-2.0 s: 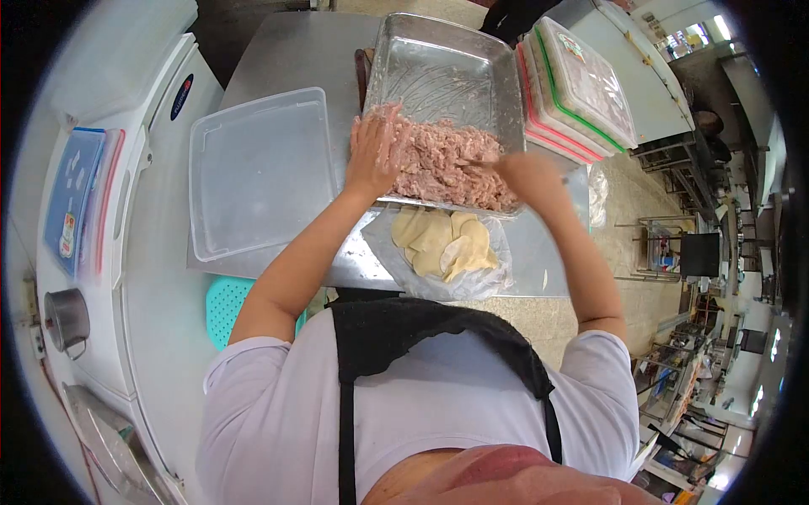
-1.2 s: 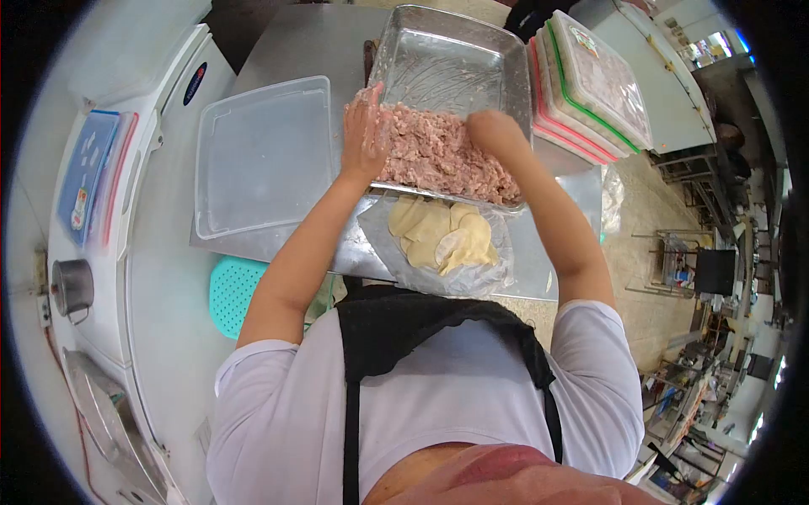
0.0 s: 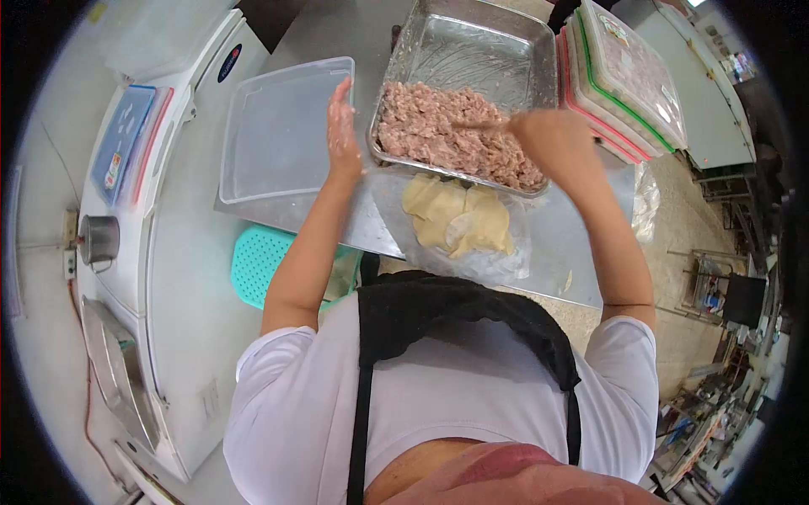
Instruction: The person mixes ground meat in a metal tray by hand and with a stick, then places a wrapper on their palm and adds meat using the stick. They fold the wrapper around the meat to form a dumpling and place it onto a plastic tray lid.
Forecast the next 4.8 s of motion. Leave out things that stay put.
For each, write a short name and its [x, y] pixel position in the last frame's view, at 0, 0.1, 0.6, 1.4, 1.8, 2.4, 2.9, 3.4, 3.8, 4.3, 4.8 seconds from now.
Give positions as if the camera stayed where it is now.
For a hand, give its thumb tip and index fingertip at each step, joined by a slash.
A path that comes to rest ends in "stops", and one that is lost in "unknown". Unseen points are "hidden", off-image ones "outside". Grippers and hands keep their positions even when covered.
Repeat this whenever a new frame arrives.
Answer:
flat wooden stick: [483, 125] [431, 157] [450, 122] [460, 133] [465, 139] [494, 162] stops
pile of yellow dumpling wrappers: [458, 217] [458, 217] [458, 217] [458, 217] [458, 217] [458, 217] [458, 217] [459, 209] [460, 214] [464, 212] [481, 220]
thin clear plastic sheet: [470, 256] [470, 256] [470, 256] [470, 256] [470, 256] [470, 256] [470, 256] [477, 237] [468, 243] [504, 231] [490, 212]
left hand: [355, 102]/[352, 76] [322, 116]/[324, 89] [264, 133]/[278, 105] [313, 187]/[317, 179] [315, 166]/[321, 151] [472, 218]/[482, 177] [461, 196]/[479, 180] [478, 227]/[487, 213] [469, 247]/[464, 233] [464, 231]/[457, 221] [493, 228]/[495, 213]
right hand: [523, 130]/[526, 134] [462, 159]/[467, 160] [463, 119]/[479, 125] [459, 165]/[470, 165] [482, 147]/[485, 148] [559, 218]/[567, 207] [532, 264]/[537, 246] [525, 258]/[529, 252] [501, 249]/[507, 228] [557, 246]/[561, 241] [519, 228]/[519, 213]

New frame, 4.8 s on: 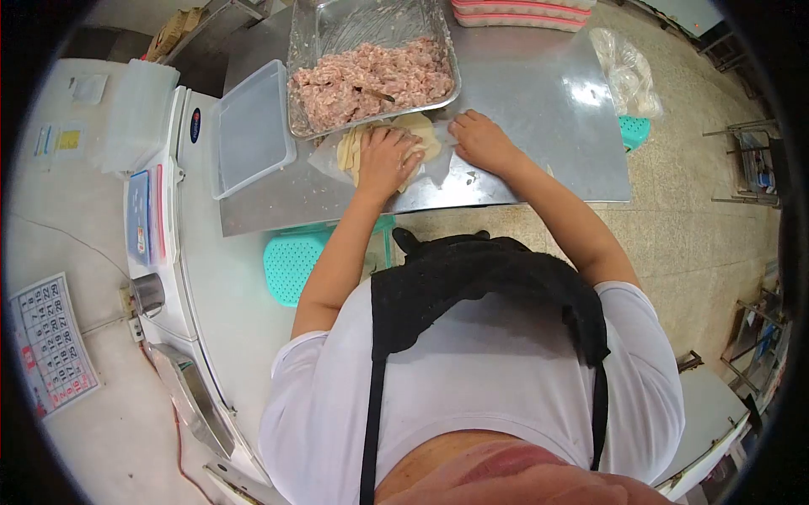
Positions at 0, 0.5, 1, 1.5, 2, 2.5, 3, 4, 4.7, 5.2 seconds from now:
thin clear plastic sheet: [442, 141] [517, 114] [409, 122] [451, 108] [464, 113] [525, 70] hidden hidden hidden hidden
small scrap of dough: [550, 169] [550, 169] [550, 169] [550, 169] [550, 169] [550, 169] [550, 169] hidden [492, 266] hidden
left hand: [421, 153]/[419, 138] [415, 143]/[414, 135] [381, 91]/[435, 78] [360, 108]/[473, 97] [383, 85]/[470, 68] [408, 69]/[468, 69] [469, 83]/[523, 98] [233, 203]/[276, 159] [232, 301]/[245, 288] [255, 295]/[268, 287]
right hand: [459, 143]/[452, 127] [544, 119]/[537, 104] [423, 181]/[409, 154] [446, 112]/[444, 99] [455, 117]/[461, 98] [516, 82]/[517, 66] [497, 87]/[493, 74] [502, 158]/[518, 147] [490, 259]/[495, 271] [525, 295]/[527, 298]

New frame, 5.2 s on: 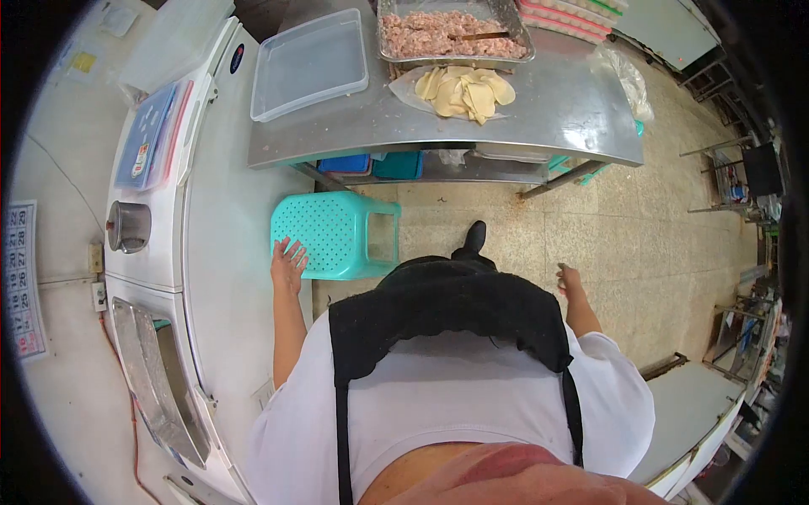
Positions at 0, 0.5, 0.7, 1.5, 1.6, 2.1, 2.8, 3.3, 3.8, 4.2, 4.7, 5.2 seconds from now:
left hand: [275, 236]/[289, 234] [341, 157]/[342, 157] [420, 108]/[413, 102] [437, 96]/[433, 82] [413, 109]/[410, 94] [307, 159]/[306, 146] [511, 86]/[510, 74] [494, 93]/[486, 76] [482, 72]/[478, 68] [438, 78]/[448, 69] [432, 76]/[435, 65] [440, 77]/[438, 66]
right hand: [556, 260]/[556, 266] [512, 147]/[509, 138] [520, 153]/[519, 144] [579, 215]/[576, 211] [573, 214]/[570, 210] [538, 185]/[536, 179] [524, 54]/[529, 53] [504, 56]/[509, 49] [522, 22]/[517, 22] [485, 84]/[486, 82] [481, 69]/[475, 55] [480, 93]/[476, 84]

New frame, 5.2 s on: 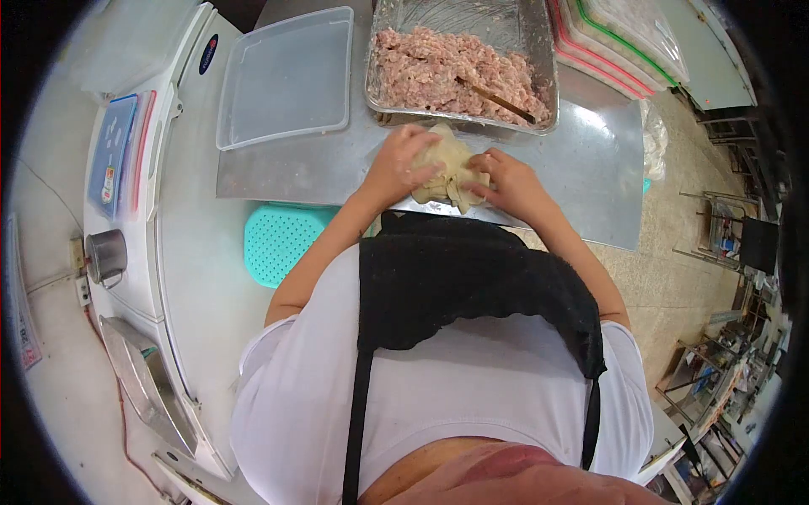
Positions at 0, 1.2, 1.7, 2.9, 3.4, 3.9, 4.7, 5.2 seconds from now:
round yellow dumpling wrapper: hidden [422, 139] [431, 145] [348, 127] [401, 132] [429, 143] [403, 131] [309, 138]
left hand: [429, 153]/[431, 135] [404, 125]/[407, 124] [391, 130]/[397, 121] [323, 123]/[339, 110] [377, 126]/[387, 116] [423, 149]/[416, 140] [372, 124]/[384, 113] [298, 130]/[296, 134]
right hand: [474, 178]/[473, 164] [455, 160]/[447, 150] [450, 139]/[448, 140] [450, 154]/[459, 156] [431, 144]/[442, 144] [433, 132]/[431, 142] [439, 144]/[440, 146] [455, 157]/[453, 147]

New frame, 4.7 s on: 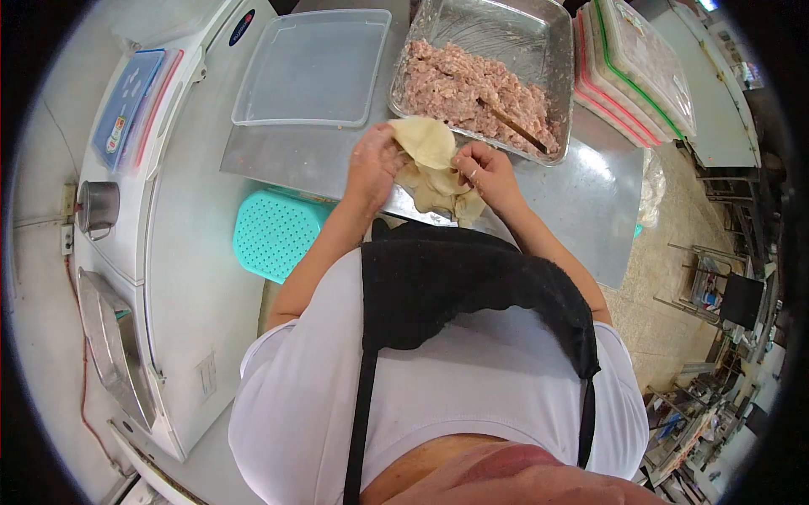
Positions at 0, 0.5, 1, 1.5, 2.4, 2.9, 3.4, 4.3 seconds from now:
flat wooden stick: [513, 125] [513, 125] [513, 125] [500, 115] [452, 86] [449, 116] [476, 86] [527, 102]
clear plastic tray lid: [312, 68] [309, 77] [301, 106] [304, 114] stops
round yellow dumpling wrapper: [421, 139] [326, 129] [311, 161] [303, 155] [326, 96] [327, 96] [457, 63] [503, 74]
left hand: [393, 126]/[406, 119] [317, 119]/[314, 123] [298, 155]/[299, 155] [294, 156]/[295, 156] [334, 80]/[345, 81] [340, 95]/[351, 86] [401, 25]/[449, 32] [458, 34]/[489, 44]
right hand: [454, 157]/[453, 160] [466, 172]/[465, 162] [481, 164]/[475, 150] [520, 132]/[522, 124] [482, 89]/[492, 92] [459, 114]/[474, 130] [505, 113]/[505, 106] [567, 132]/[564, 115]

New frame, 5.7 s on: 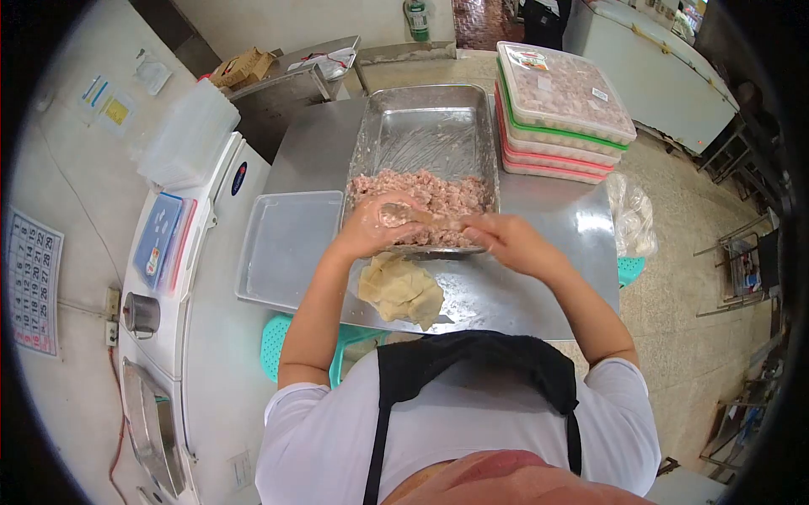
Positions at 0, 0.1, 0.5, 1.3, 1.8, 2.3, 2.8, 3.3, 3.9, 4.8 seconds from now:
flat wooden stick: [427, 217] [428, 216] [403, 196] [425, 253] [428, 237] [436, 237] [429, 233] [380, 190] [353, 203] [414, 226]
round yellow dumpling wrapper: [393, 213] [396, 211] [361, 208] [323, 205] [333, 197] stops
round yellow dumpling wrapper: hidden hidden hidden hidden hidden hidden [383, 274] [371, 208] [344, 199] [386, 220]
left hand: [417, 222]/[411, 199] [418, 224]/[412, 204] [382, 221]/[372, 205] [327, 213]/[319, 184] [336, 204]/[326, 177] [350, 227]/[350, 214] [377, 261]/[385, 257] [341, 188]/[363, 179] [305, 176]/[339, 173] [414, 221]/[407, 212]
right hand: [477, 230]/[470, 213] [466, 236]/[459, 221] [442, 215]/[441, 197] [428, 271]/[432, 273] [455, 248]/[466, 248] [447, 239]/[468, 246] [446, 237]/[460, 239] [401, 208]/[403, 213] [383, 223]/[389, 211] [459, 231]/[453, 217]

